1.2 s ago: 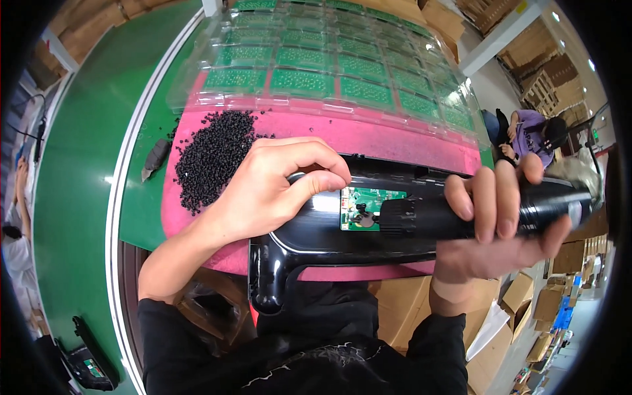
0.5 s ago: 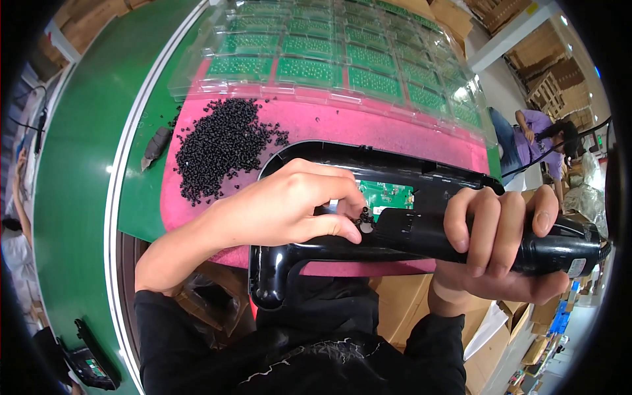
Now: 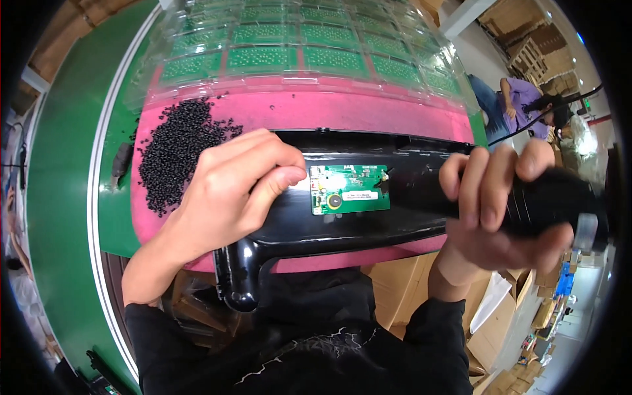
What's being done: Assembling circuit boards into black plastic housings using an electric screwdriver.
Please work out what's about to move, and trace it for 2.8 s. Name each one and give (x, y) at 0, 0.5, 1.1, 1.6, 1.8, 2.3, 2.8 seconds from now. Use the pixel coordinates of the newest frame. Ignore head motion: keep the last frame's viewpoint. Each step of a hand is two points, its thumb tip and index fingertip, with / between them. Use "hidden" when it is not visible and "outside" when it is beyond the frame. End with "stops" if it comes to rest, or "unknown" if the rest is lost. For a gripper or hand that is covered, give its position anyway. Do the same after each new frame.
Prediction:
black electric screwdriver: (509, 197) (488, 160) (474, 146) (449, 235) (444, 231) (428, 150) (414, 131)
left hand: (299, 178)/(291, 169) (306, 221)/(310, 205) (302, 218)/(292, 210) (316, 214)/(316, 201) (316, 207)/(317, 196) (298, 174)/(284, 177) (298, 185)/(294, 178)
right hand: (568, 255)/(532, 161) (526, 163)/(480, 124) (507, 151)/(445, 115) (529, 325)/(525, 230) (534, 331)/(528, 225) (506, 166)/(408, 111) (452, 129)/(374, 102)

